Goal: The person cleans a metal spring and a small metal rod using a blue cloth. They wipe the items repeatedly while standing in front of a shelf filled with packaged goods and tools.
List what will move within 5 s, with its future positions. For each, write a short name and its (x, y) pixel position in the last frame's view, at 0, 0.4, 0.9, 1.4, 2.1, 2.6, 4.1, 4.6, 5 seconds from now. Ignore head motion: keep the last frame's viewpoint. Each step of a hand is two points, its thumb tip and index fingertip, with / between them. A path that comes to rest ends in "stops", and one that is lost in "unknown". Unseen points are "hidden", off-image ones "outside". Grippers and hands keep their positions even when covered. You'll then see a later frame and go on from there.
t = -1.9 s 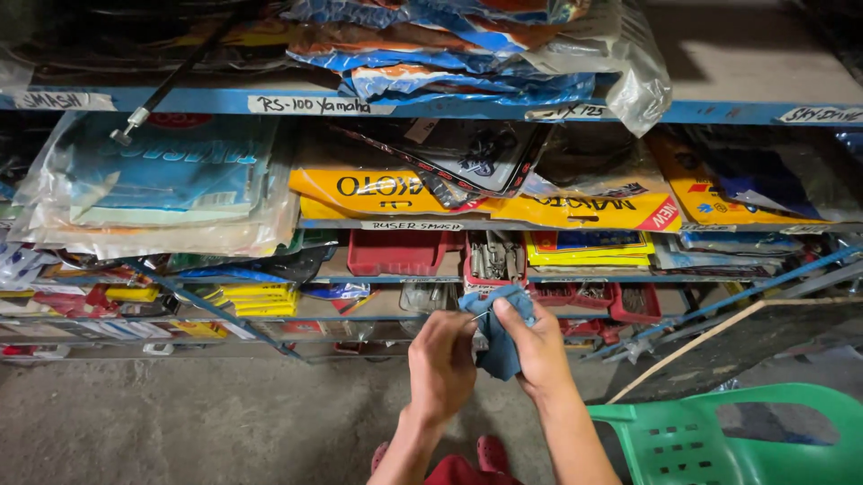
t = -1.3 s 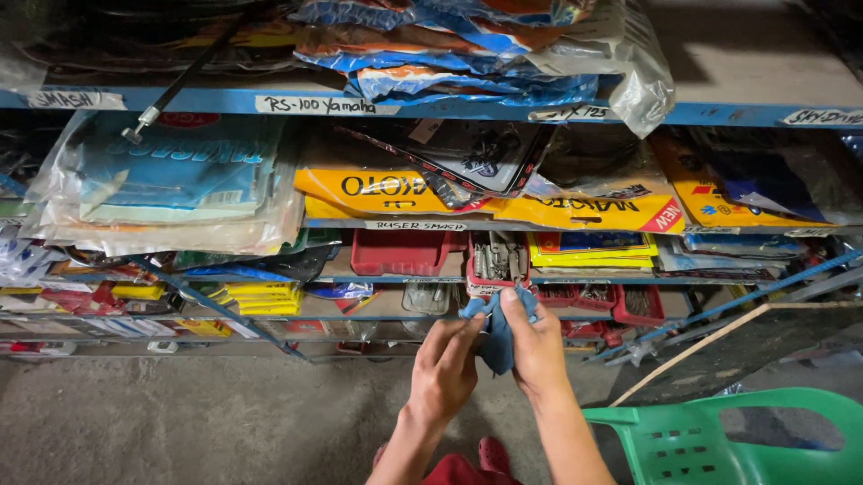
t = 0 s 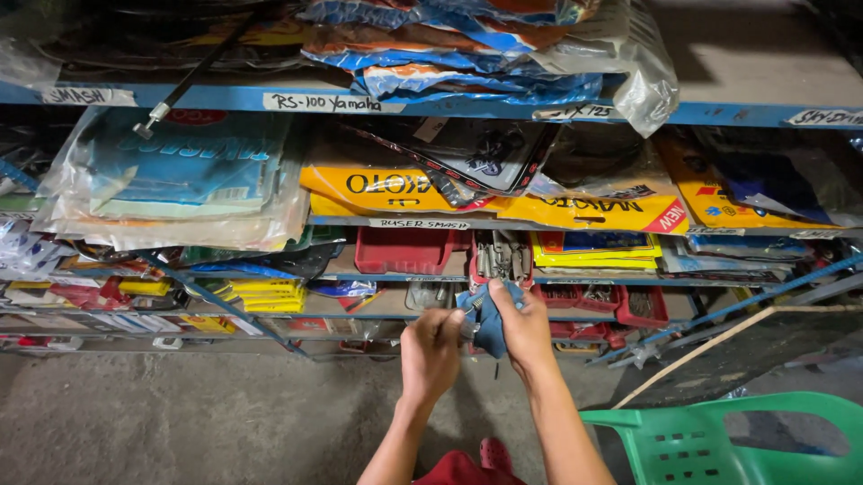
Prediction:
blue cloth: (488, 318) (493, 328) (470, 321) (435, 320) (436, 299) (432, 297) (426, 333) (452, 332) (467, 334)
silver metal spring: (471, 318) (484, 312) (454, 298) (420, 302) (399, 287) (377, 276) (380, 297) (411, 304) (414, 304)
plain red plastic bin: (405, 251) (405, 251) (405, 251) (405, 251) (405, 251) (401, 250) (415, 264) (438, 268) (442, 266)
left hand: (458, 318)/(461, 328) (467, 324)/(475, 319) (439, 322)/(437, 306) (412, 320)/(415, 316) (396, 301)/(396, 298) (387, 267)/(353, 259) (393, 280)/(373, 270) (426, 293)/(413, 291) (429, 293)/(412, 289)
right hand: (497, 287)/(488, 296) (513, 297)/(498, 307) (477, 296)/(471, 298) (431, 299)/(430, 298) (442, 277)/(447, 275) (434, 275)/(450, 264) (411, 325)/(428, 289) (449, 302)/(465, 300) (471, 308)/(486, 310)

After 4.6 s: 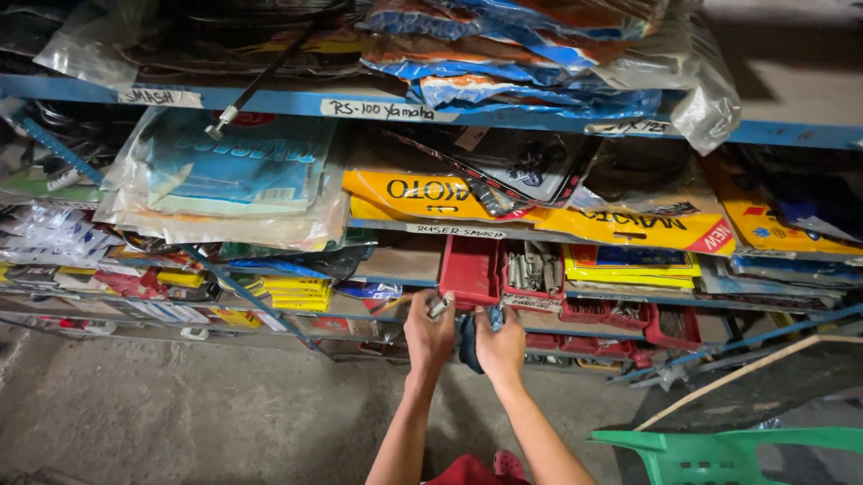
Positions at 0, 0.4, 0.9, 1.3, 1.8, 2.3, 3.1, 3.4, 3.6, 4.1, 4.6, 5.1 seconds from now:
blue cloth: (477, 337) (492, 340) (511, 330) (510, 323) (514, 326) (518, 323) (523, 314) (527, 318) (526, 319) (517, 354) (518, 344) (536, 357)
silver metal spring: (438, 307) (441, 307) (442, 304) (445, 303) (443, 301) (406, 303) (417, 293) (416, 293) (412, 293) (385, 306) (441, 320) (508, 337)
plain red plastic bin: (469, 272) (474, 271) (474, 271) (477, 272) (476, 273) (444, 271) (457, 267) (458, 268) (455, 268) (459, 275) stops
labeled red bin full of springs: (531, 275) (531, 275) (531, 275) (536, 272) (536, 273) (540, 272) (552, 270) (558, 272) (557, 272) (563, 281) stops
left hand: (454, 297)/(440, 294) (457, 297)/(440, 292) (458, 293)/(445, 288) (460, 291)/(444, 290) (463, 289)/(449, 301) (429, 287)/(430, 314) (446, 276)/(435, 305) (448, 276)/(430, 300) (443, 279)/(422, 298) (393, 307)/(407, 309) (505, 366)/(505, 355) (493, 342)/(505, 369)
right hand: (476, 307)/(492, 306) (497, 314)/(512, 317) (536, 300)/(532, 313) (517, 281)/(517, 305) (528, 287)/(523, 308) (532, 285)/(528, 305) (546, 288)/(537, 303) (552, 285)/(540, 303) (553, 284)/(539, 305) (546, 324)/(531, 336) (512, 349)/(510, 340) (537, 348)/(530, 338)

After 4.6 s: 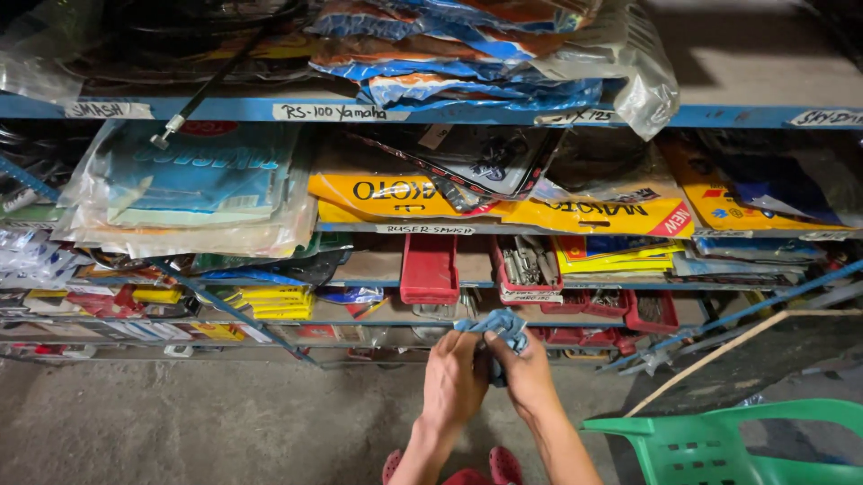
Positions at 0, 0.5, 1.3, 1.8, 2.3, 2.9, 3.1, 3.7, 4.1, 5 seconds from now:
blue cloth: (496, 333) (514, 344) (517, 336) (520, 335) (523, 327) (506, 316) (511, 322) (508, 323) (515, 326) (532, 324)
silver metal spring: (420, 315) (484, 326) hidden hidden (495, 335) hidden hidden hidden (518, 307) (539, 309)
left hand: (483, 354)/(482, 343) (470, 332)/(484, 357) (491, 338)/(494, 369) (504, 350)/(500, 342) (494, 350)/(502, 343) (475, 345)/(485, 329) (482, 341)/(484, 330) (484, 341)/(483, 330) (486, 344)/(489, 339) (503, 342)/(482, 310)
right hand: (491, 338)/(488, 330) (514, 335)/(507, 326) (516, 332)/(510, 331) (523, 320)/(518, 329) (538, 311)/(533, 306) (508, 316)/(506, 344) (509, 315)/(506, 343) (508, 319)/(500, 322) (509, 316)/(507, 343) (531, 320)/(519, 305)

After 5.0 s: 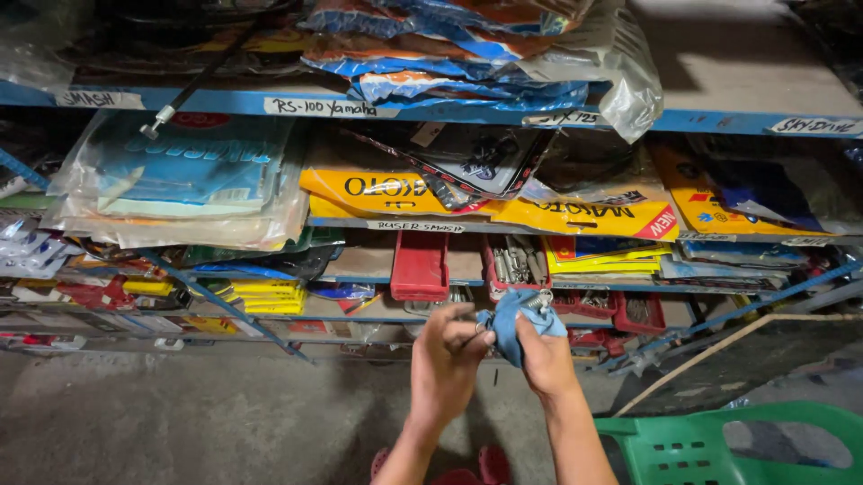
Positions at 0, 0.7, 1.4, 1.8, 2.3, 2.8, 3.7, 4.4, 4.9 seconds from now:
blue cloth: (520, 323) (515, 321) (520, 317) (513, 323) (496, 318) (502, 328) (510, 313) (521, 309) (509, 303)
silver metal spring: (527, 309) (521, 310) (511, 301) (505, 296) (502, 285) (506, 295) hidden (480, 287) (487, 300)
left hand: (490, 339)/(471, 308) (480, 330)/(482, 340) (489, 327)/(480, 335) (466, 318)/(475, 346) (463, 345)/(474, 329) (476, 327)/(486, 348) (482, 339)/(486, 351) (451, 318)/(453, 325) (458, 317)/(462, 319)
right hand: (520, 319)/(509, 304) (512, 316)/(506, 320) (516, 306)/(508, 309) (520, 319)/(514, 321) (498, 317)/(492, 317) (495, 327)/(486, 301) (511, 303)/(497, 302) (526, 305)/(518, 276) (535, 298)/(515, 282)

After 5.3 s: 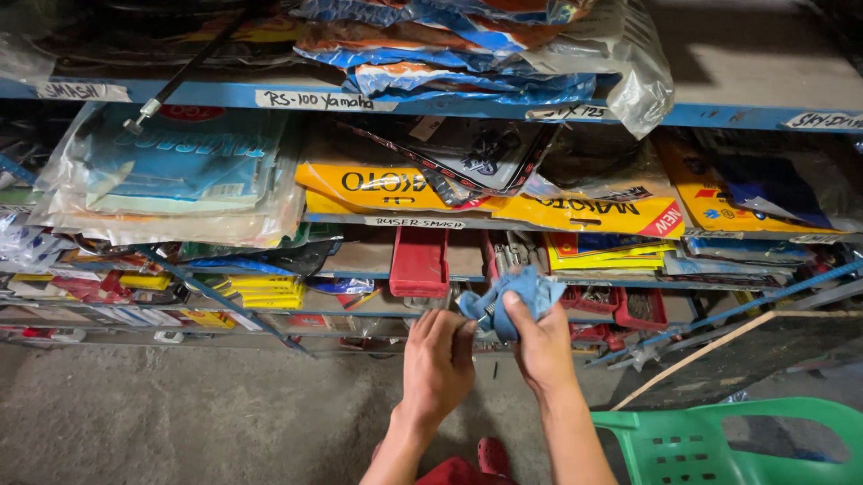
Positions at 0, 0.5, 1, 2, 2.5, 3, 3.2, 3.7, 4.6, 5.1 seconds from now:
blue cloth: (512, 302) (506, 326) (510, 324) (510, 332) (508, 322) (482, 314) (501, 318) (495, 327) (497, 327) (489, 314)
silver metal spring: (481, 321) (478, 318) (483, 314) (471, 336) (463, 294) (491, 287) (508, 295) hidden hidden (492, 299)
left hand: (472, 326)/(466, 333) (441, 322)/(444, 328) (443, 313)/(450, 325) (449, 326)/(455, 330) (420, 295)/(428, 325) (461, 332)/(467, 322) (480, 331)/(480, 329) (473, 336)/(473, 337) (465, 334)/(469, 355) (460, 327)/(473, 345)
right hand: (510, 300)/(510, 273) (508, 308)/(503, 323) (509, 310)/(504, 301) (515, 309)/(509, 316) (526, 282)/(517, 303) (491, 314)/(473, 286) (502, 311)/(492, 307) (504, 314)/(488, 301) (506, 311)/(495, 295) (520, 307)/(505, 323)

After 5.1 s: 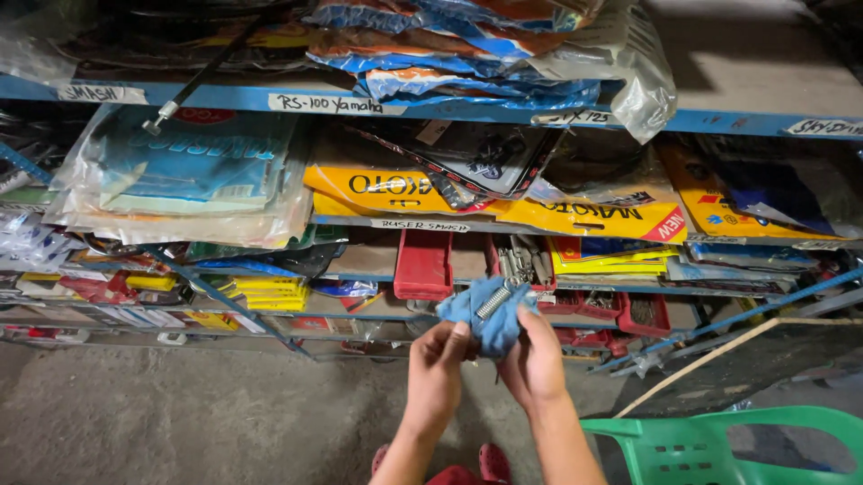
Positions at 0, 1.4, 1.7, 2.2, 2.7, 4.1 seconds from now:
blue cloth: (491, 317) (457, 324) (486, 322) (554, 293) (573, 303) (553, 322)
silver metal spring: (494, 302) (419, 260) stops
left hand: (462, 329)/(475, 347) (430, 279)/(431, 284) (467, 297)/(474, 295) (522, 305)/(527, 303) (527, 295)/(528, 277) (520, 349)/(532, 332)
right hand: (522, 310)/(506, 325) (452, 302)/(445, 284) (479, 306)/(480, 294) (543, 287)/(555, 283) (573, 289)/(581, 292) (539, 316)/(529, 317)

